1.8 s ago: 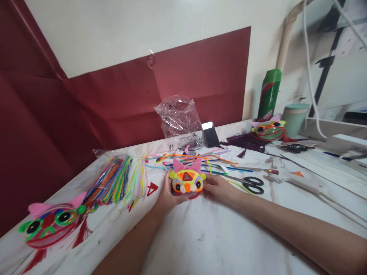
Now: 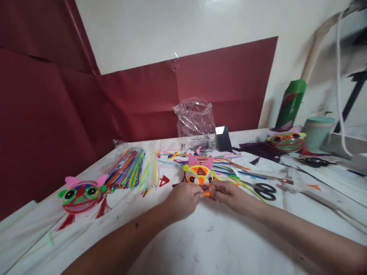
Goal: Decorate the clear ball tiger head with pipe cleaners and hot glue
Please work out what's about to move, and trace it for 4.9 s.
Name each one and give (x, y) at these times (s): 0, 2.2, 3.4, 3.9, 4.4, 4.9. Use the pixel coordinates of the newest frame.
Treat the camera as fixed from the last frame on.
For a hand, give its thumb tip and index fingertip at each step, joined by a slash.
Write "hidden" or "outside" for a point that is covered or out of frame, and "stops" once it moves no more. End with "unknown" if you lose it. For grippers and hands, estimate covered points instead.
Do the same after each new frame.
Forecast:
orange and yellow tiger head ball: (198, 176) (202, 205) (204, 207) (211, 207) (210, 207) (211, 204)
bundle of pastel pipe cleaners: (150, 171) (139, 163) (151, 168) stops
loose bunch of long multicolored pipe cleaners: (221, 164) (221, 164) (205, 162) (205, 159) (219, 163) (219, 163)
left hand: (203, 195)/(205, 204) (138, 164)/(136, 154) (195, 216)/(189, 181) (195, 220)/(190, 184) (195, 220)/(190, 184) (196, 217)/(190, 184)

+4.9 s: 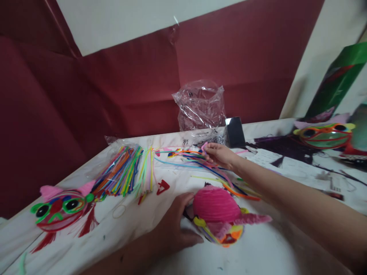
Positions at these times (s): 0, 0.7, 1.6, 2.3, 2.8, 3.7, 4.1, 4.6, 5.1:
orange and yellow tiger head ball: (219, 214) (213, 201) (206, 179) stops
small lavender pipe cleaner piece: (204, 150) (237, 246) hidden hidden hidden (213, 191) (216, 190) stops
left hand: (201, 245)/(194, 196) (218, 246)/(202, 189) (214, 207)/(200, 173) (214, 196)/(201, 174) (215, 192)/(199, 176) (211, 187)/(199, 173) (211, 190)/(197, 174) (212, 192)/(199, 174) (213, 193)/(199, 175)
right hand: (201, 149)/(205, 154) (249, 249)/(243, 253) (222, 186)/(224, 188) (221, 196)/(218, 199) (222, 194)/(223, 201) (220, 193)/(227, 207) (221, 187)/(225, 199) (220, 192)/(222, 199) (222, 194)/(223, 202)

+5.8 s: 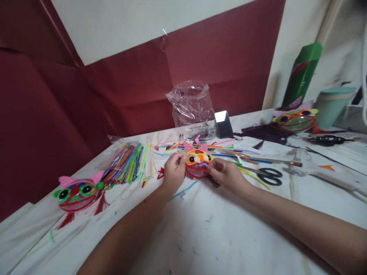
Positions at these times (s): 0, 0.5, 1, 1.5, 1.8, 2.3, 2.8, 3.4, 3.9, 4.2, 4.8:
left hand: (187, 158)/(188, 159) (202, 168)/(199, 171) (203, 170)/(199, 173) (203, 171)/(199, 175) (203, 171)/(200, 176) (203, 172)/(200, 176) (198, 167)/(193, 172) (204, 169)/(199, 174) (202, 168)/(198, 175) (193, 160)/(196, 169) (203, 171)/(199, 176)
right hand: (209, 169)/(214, 174) (208, 165)/(206, 171) (204, 169)/(208, 177) (205, 173)/(205, 178) (205, 174)/(207, 180) (205, 174)/(208, 180) (204, 169)/(207, 176) (204, 166)/(210, 175) (204, 169)/(206, 177) (205, 166)/(208, 175) (202, 169)/(209, 178)

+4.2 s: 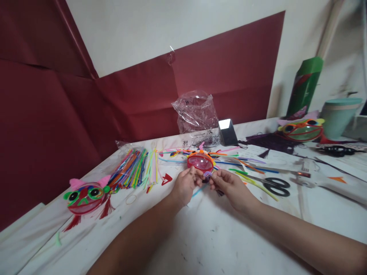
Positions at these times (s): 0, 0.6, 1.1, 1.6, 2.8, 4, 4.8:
orange and yellow tiger head ball: (200, 163) (200, 163) (200, 163) (201, 164) (203, 169) stops
small lavender pipe cleaner piece: (207, 175) (208, 177) (208, 177) (214, 170) (210, 174) (207, 175) (204, 179)
left hand: (198, 167)/(201, 175) (208, 178)/(204, 183) (208, 178)/(204, 184) (198, 155)/(191, 147) (205, 173)/(202, 165) (204, 174)/(199, 164) (201, 177)/(198, 166)
right hand: (210, 173)/(213, 182) (208, 176)/(214, 185) (208, 175)/(213, 183) (214, 169)/(219, 175) (212, 175)/(214, 180) (208, 173)/(216, 175) (208, 176)/(218, 180)

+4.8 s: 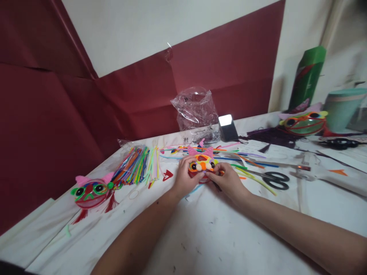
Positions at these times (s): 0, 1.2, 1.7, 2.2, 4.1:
orange and yellow tiger head ball: (202, 167) (203, 170) (204, 170) (202, 170) (193, 173)
small lavender pipe cleaner piece: (205, 174) hidden hidden hidden (191, 206)
left hand: (202, 173)/(199, 162) (211, 180)/(200, 164) (211, 181)/(201, 165) (209, 181)/(201, 166) (195, 186)/(185, 174)

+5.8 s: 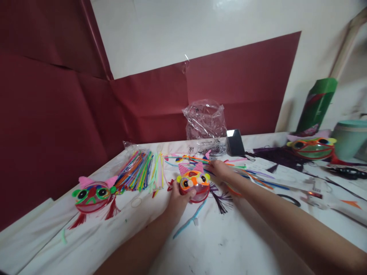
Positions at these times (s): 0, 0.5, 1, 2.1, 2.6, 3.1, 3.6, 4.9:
short dark blue pipe cleaner piece: hidden (203, 160) (203, 161) (200, 189) (204, 189) (205, 190) (205, 190) (213, 175)
right hand: (207, 170)/(207, 166) (204, 168)/(205, 163) (201, 164)/(202, 161) (203, 186)/(202, 192) (205, 187)/(204, 191) (202, 188)/(202, 193) (202, 189)/(201, 191) (213, 177)/(210, 175)

